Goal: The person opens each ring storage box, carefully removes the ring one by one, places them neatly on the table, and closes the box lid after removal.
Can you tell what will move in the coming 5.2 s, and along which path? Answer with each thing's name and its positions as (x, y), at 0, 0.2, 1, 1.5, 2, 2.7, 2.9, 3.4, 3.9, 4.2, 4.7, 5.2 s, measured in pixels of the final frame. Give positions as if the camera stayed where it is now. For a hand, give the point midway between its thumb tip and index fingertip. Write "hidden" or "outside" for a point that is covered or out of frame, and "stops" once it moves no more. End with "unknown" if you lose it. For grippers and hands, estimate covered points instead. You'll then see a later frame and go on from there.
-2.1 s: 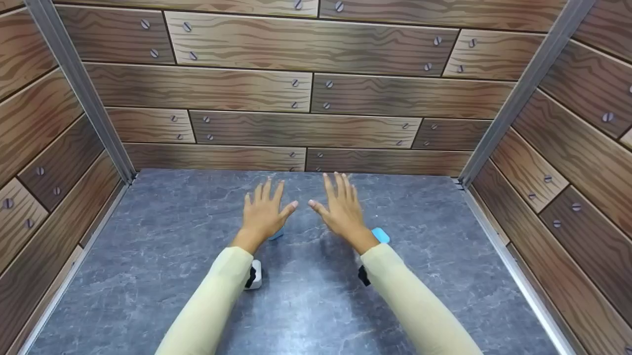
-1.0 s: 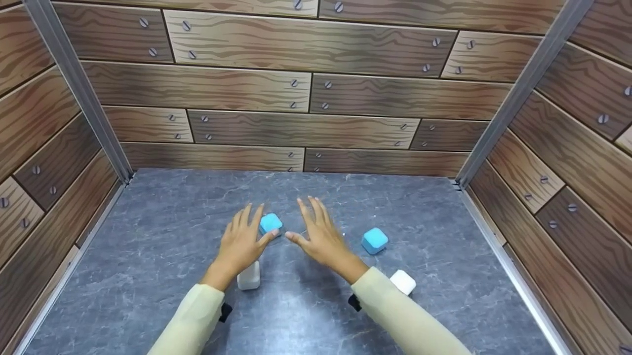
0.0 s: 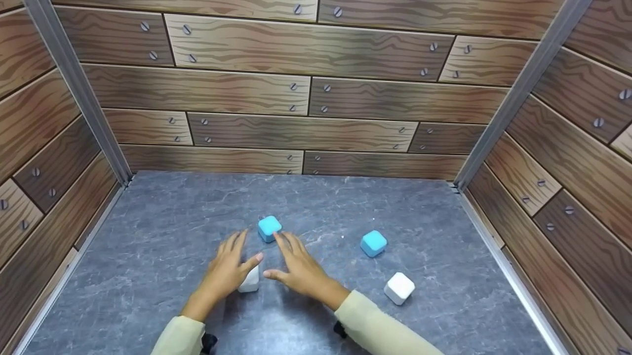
white ring box: (251, 280) (251, 280) (251, 280) (248, 276) (248, 276) (244, 277) (241, 278) (236, 278) (231, 279) stops
left hand: (267, 244) (264, 247) (260, 266) (257, 275) (258, 277) (255, 278) (252, 278) (246, 279) (242, 280) (241, 280) (238, 283) (236, 285)
right hand: (281, 254) (278, 257) (272, 267) (271, 272) (266, 274) (261, 277) (259, 277) (253, 278) (249, 279) stops

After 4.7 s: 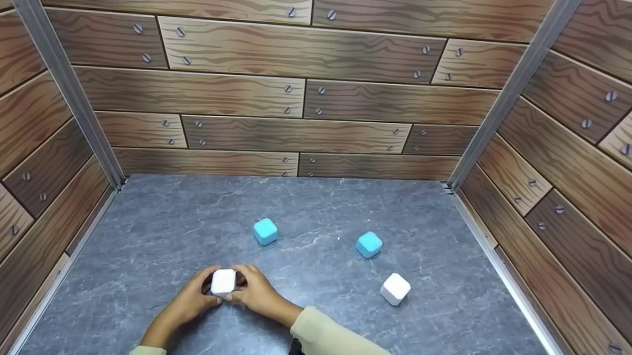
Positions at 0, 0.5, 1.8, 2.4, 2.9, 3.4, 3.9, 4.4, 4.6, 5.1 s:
right hand: (241, 283) (241, 283) (242, 276) (240, 272) (242, 268) (245, 271) (244, 277) (238, 285) stops

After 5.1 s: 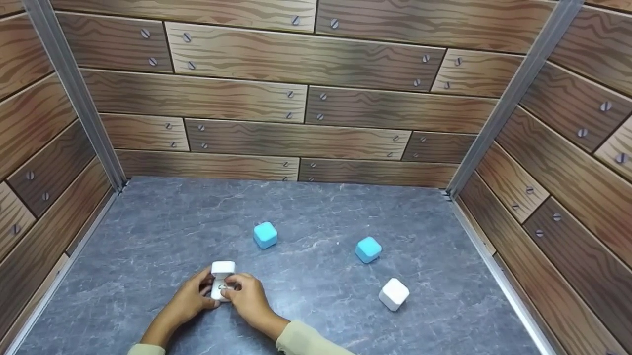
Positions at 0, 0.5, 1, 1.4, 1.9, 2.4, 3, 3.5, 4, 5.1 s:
small metal ring: (222, 287) (222, 287) (221, 287) (222, 287) (222, 287) (224, 287) (226, 288) (229, 293) (225, 309) (217, 329)
right hand: (235, 289) (235, 289) (235, 289) (235, 288) (236, 287) (236, 286) (237, 287) (239, 293) (235, 309) (230, 326)

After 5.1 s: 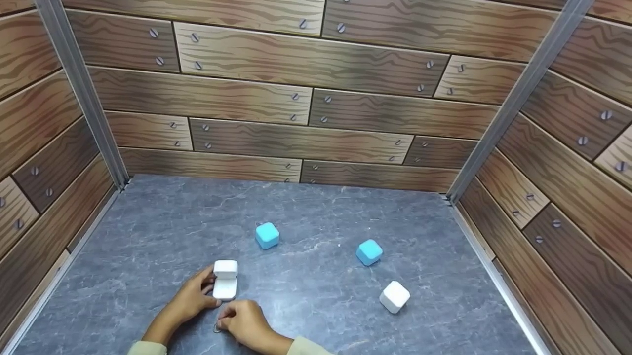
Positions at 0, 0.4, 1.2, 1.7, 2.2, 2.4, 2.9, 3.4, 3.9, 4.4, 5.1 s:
right hand: (231, 325) (230, 325) (238, 283) (242, 265) (242, 264) (241, 265) (240, 266) (240, 268) (240, 269) (239, 274) (242, 281)

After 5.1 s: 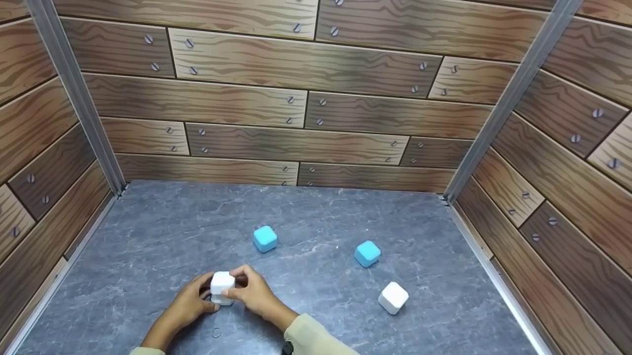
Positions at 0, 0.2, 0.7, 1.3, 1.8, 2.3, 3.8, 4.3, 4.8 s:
left hand: (232, 292) (230, 292) (231, 292) (232, 293) (239, 285) (243, 267) (270, 234) (272, 237) (274, 240)
right hand: (240, 285) (239, 287) (238, 293) (238, 294) (239, 290) (250, 271) (281, 236) stops

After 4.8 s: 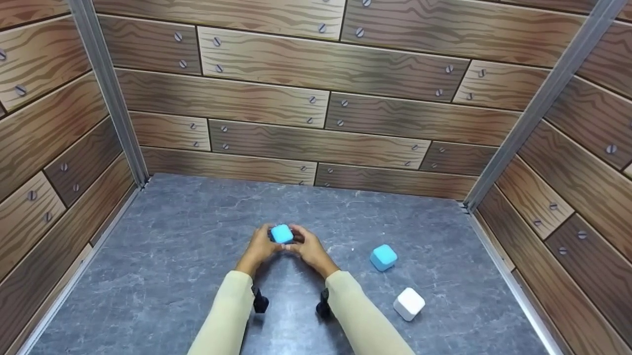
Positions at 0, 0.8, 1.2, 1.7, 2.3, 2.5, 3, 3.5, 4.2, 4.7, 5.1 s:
blue ring box: (281, 236) (291, 242) (293, 246) (293, 254) (293, 262) (293, 265) (294, 273) (294, 280) stops
left hand: (290, 239) (297, 245) (298, 249) (300, 256) (300, 265) (300, 267) (300, 275) (300, 281) stops
right hand: (297, 239) (304, 242) (307, 247) (308, 256) (308, 265) (308, 268) (308, 276) (309, 282) stops

